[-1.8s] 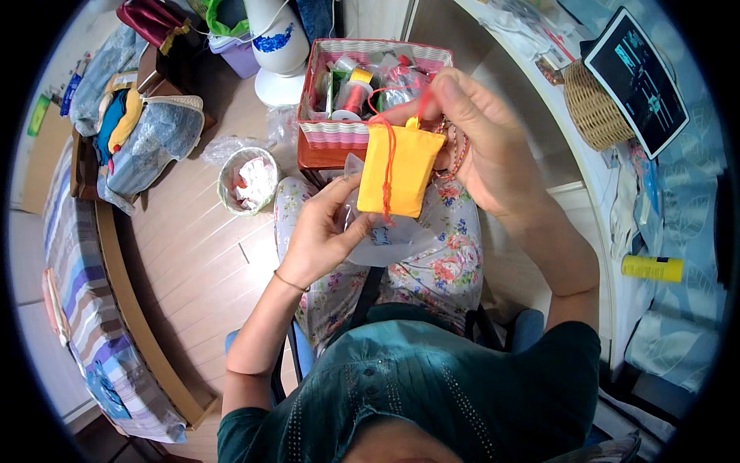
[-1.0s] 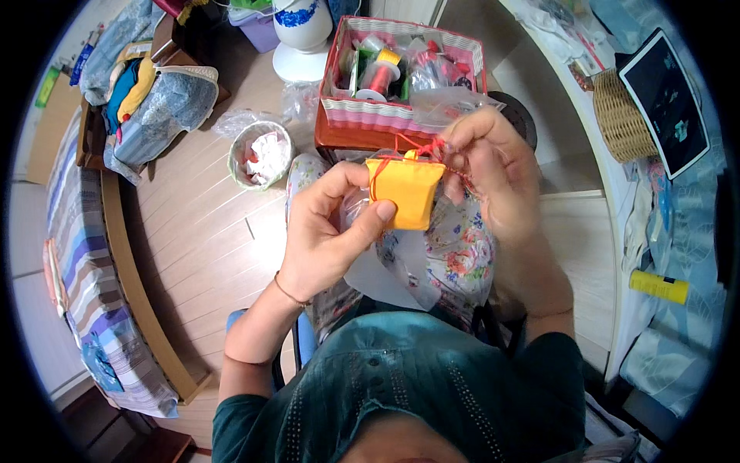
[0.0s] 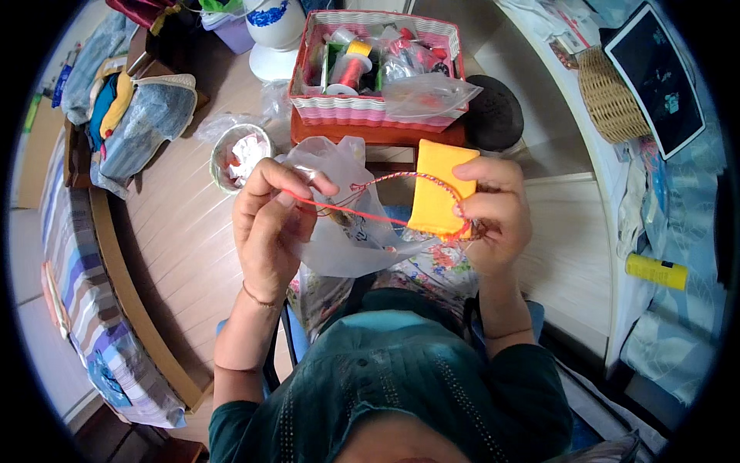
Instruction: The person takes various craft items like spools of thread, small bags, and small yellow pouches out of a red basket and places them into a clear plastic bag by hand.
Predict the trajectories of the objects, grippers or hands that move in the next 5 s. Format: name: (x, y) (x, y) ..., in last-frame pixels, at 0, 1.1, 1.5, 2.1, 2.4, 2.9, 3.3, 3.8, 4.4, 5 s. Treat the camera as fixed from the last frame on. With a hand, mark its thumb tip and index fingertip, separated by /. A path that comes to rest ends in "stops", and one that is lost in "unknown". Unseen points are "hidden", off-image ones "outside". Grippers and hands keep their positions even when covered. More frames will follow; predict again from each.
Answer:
yellow pouch with red cord: (442, 189) (540, 173) (569, 130) (333, 171) (323, 166) (387, 199) (395, 200) (377, 192) (375, 213) (393, 238)
crumpled frosted plastic bag: (345, 220) (357, 210) (356, 211) (350, 242) (337, 241) (362, 263) (375, 251) (378, 235) (383, 245) (379, 195)
left hand: (287, 195)/(299, 192) (301, 199)/(336, 162) (336, 194)/(352, 169) (337, 200)/(324, 178) (316, 192)/(309, 184) (367, 213)/(367, 201) (378, 212)/(377, 203) (368, 206)/(363, 212) (380, 224)/(384, 232) (397, 251)/(397, 247)
right hand: (444, 207)/(460, 204) (547, 183)/(557, 130) (614, 130)/(589, 68) (362, 196)/(354, 82) (589, 82)/(445, 37) (482, 158)/(475, 143) (392, 198)/(404, 180) (376, 186)/(393, 176) (374, 180)/(379, 187) (418, 148)/(421, 136)

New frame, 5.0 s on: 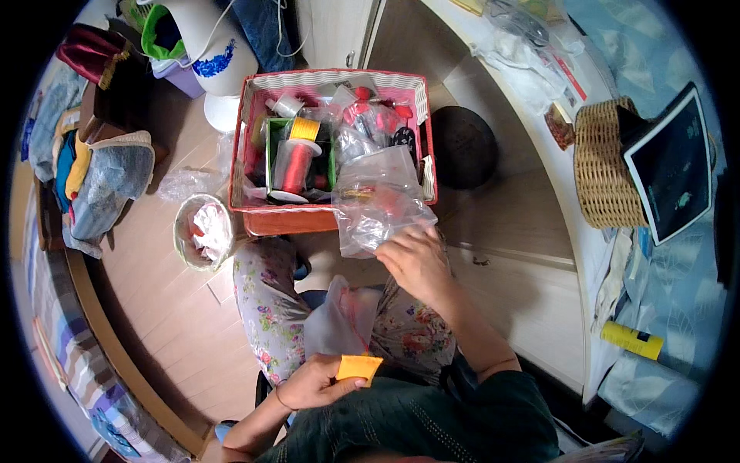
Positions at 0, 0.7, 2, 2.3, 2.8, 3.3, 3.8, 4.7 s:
yellow pouch with red cord: (358, 369) (356, 374) (343, 364) (319, 370) (328, 430) (337, 431) (348, 416) (361, 421)
plain yellow pouch: hidden (351, 181) (360, 169) (383, 420) outside outside (355, 455) (361, 450)
crumpled frosted plastic bag: (341, 324) (336, 324) (319, 329) (322, 346) (297, 414) (354, 455) (321, 378) (313, 370)
clear zip bag with yellow craft items: (380, 203) (363, 91) (378, 97) stops
left hand: (362, 384)/(363, 376) (360, 390)/(359, 377) (349, 379)/(350, 374) (332, 387)/(340, 371) (326, 443)/(350, 414) (366, 442)/(369, 410) (357, 412)/(355, 391) (363, 415)/(355, 393)
right hand: (380, 263)/(382, 248) (409, 56)/(404, 51) (362, 168)/(372, 152) (385, 308)/(399, 254) (382, 433)/(383, 420) (358, 425)/(373, 419) (367, 455)/(346, 388) (346, 433)/(349, 410)

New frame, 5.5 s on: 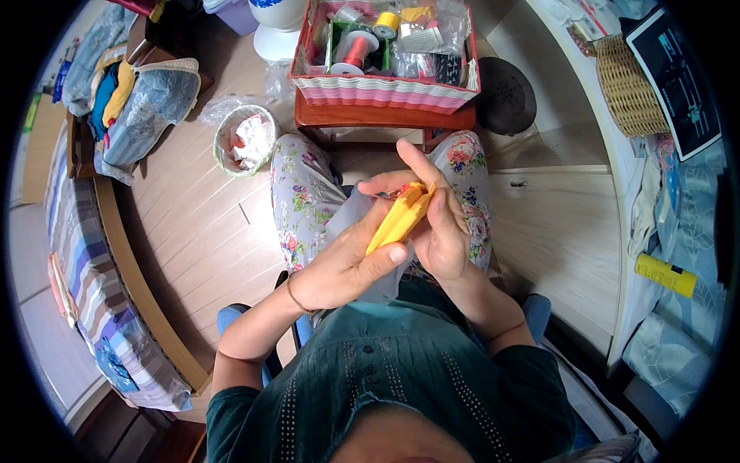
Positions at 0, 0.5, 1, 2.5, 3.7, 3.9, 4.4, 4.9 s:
yellow pouch with red cord: (394, 216) (408, 194) (650, 159) (631, 159) stops
plain yellow pouch: (406, 221) (433, 205) (655, 164) hidden hidden hidden hidden hidden
crumpled frosted plastic bag: (358, 220) (412, 270) (410, 258) (365, 168) (365, 161) stops
clear zip bag with yellow craft items: (430, 23) (430, 23) (430, 23) (433, 12) outside outside stops
yellow thread spool: (386, 24) (386, 24) (386, 24) (386, 24) (386, 24) (386, 24) (374, 26) (400, 16)
left hand: (403, 248)/(410, 209) (392, 256)/(407, 238) (398, 246)/(402, 219) (369, 206)/(370, 178) (373, 210)/(380, 187) stops
right hand: (449, 190)/(399, 147) (440, 216)/(428, 171) (662, 168)/(657, 154) (433, 39)/(444, 29) outside outside (371, 35)/(385, 25) (401, 33)/(407, 10)

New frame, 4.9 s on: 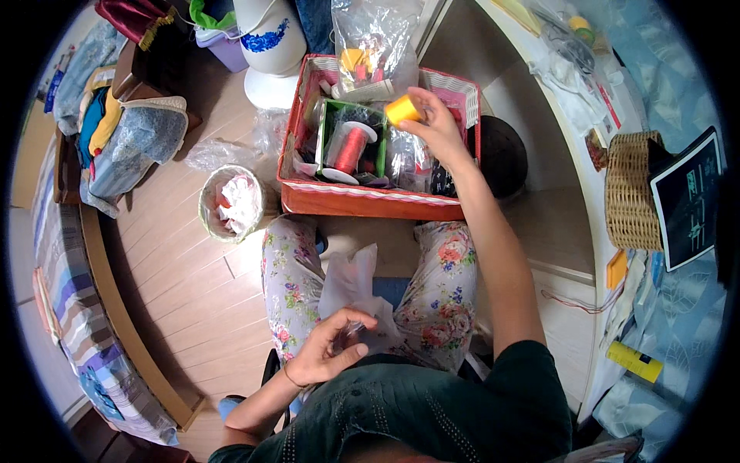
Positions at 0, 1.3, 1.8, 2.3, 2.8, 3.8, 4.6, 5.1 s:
crumpled frosted plastic bag: (356, 296) (363, 358) (361, 400) (382, 367) (405, 327) (442, 339) (444, 338) (434, 358)
yellow thread spool: (402, 111) (427, 354) (354, 375) (422, 300) (588, 308) (631, 295) stops
frosted plastic bag with Hello print: hidden hidden hidden hidden (630, 364) (630, 364) (633, 344) hidden
left hand: (366, 348)/(373, 324) (352, 370)/(350, 339) (336, 410)/(337, 335) (319, 389)/(344, 314) (365, 350)/(363, 289) (408, 347)/(429, 303) (410, 341)/(430, 307) (407, 357)/(413, 360)
right hand: (401, 125)/(410, 93) (423, 381)/(446, 308) (362, 398)/(363, 349) (435, 340)/(451, 258) (595, 341)/(606, 292) (625, 313)/(647, 312) (632, 367)/(629, 371) unknown

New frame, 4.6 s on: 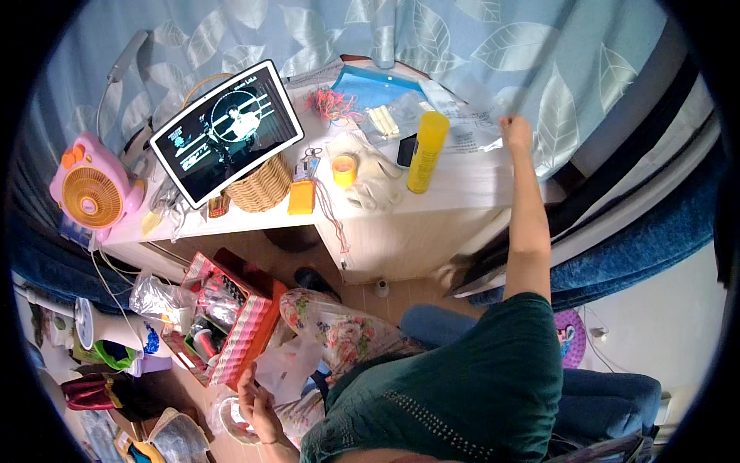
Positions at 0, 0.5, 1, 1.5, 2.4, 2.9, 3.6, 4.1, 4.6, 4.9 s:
crumpled frosted plastic bag: (289, 368) (284, 383) (263, 393) (243, 402) (255, 407) (262, 406) hidden hidden hidden hidden
frosted plastic bag with Hello print: (472, 122) (479, 159) (277, 389) (284, 379) (295, 400) (286, 394) (275, 366) (280, 391) (288, 386) (294, 396)
left hand: (264, 389)/(250, 370) (270, 396)/(274, 394) (261, 420)/(255, 399) (280, 411)/(277, 407) (268, 417)/(276, 398) (270, 415)/(278, 405) (256, 421)/(263, 416) (277, 408)/(280, 407) (293, 402)/(292, 401) (284, 407)/(282, 406)
right hand: (504, 120)/(510, 123) (548, 178)/(545, 179) (278, 367)/(279, 361) (272, 348)/(276, 360) (291, 398)/(290, 393) (298, 402)/(295, 401) (282, 341)/(278, 344) (290, 393)/(280, 386) (293, 401)/(297, 393) (293, 394)/(297, 378)

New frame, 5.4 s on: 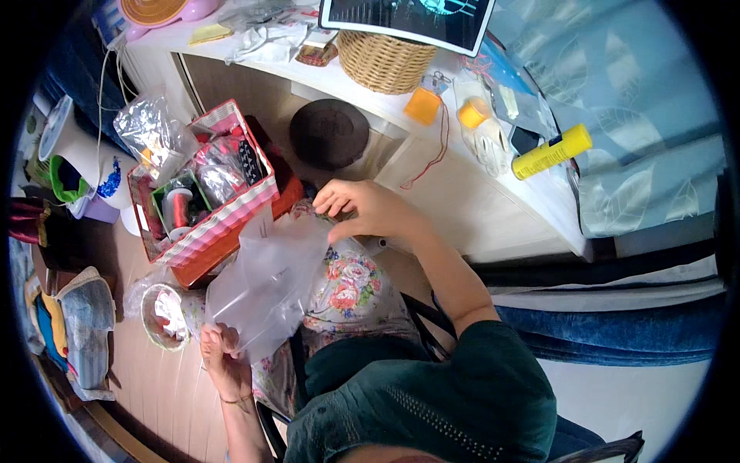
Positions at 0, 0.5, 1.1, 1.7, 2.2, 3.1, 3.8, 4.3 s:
yellow thread spool: (473, 113) (472, 108) (380, 199) (288, 281) (259, 307) (238, 291) stops
frosted plastic bag with Hello print: (266, 284) (258, 295) (257, 295) (260, 318) (242, 303) (243, 296) (237, 293) (242, 296)
large red thread spool: (179, 212) (179, 212) (179, 212) (179, 212) (179, 212) (179, 212) (180, 208) (161, 215)
left hand: (211, 337)/(218, 336) (221, 336)/(214, 304) (246, 337)/(228, 303) (270, 340)/(248, 302) (284, 338)/(261, 303) (256, 324)/(221, 295) (250, 325)/(219, 294) (248, 325)/(216, 296)
right hand: (332, 222)/(330, 204) (468, 109)/(483, 92) (428, 189)/(329, 165) (278, 320)/(274, 307) (246, 302)/(246, 304) (190, 235)/(170, 182) (188, 227)/(171, 189) (195, 255)/(147, 156)

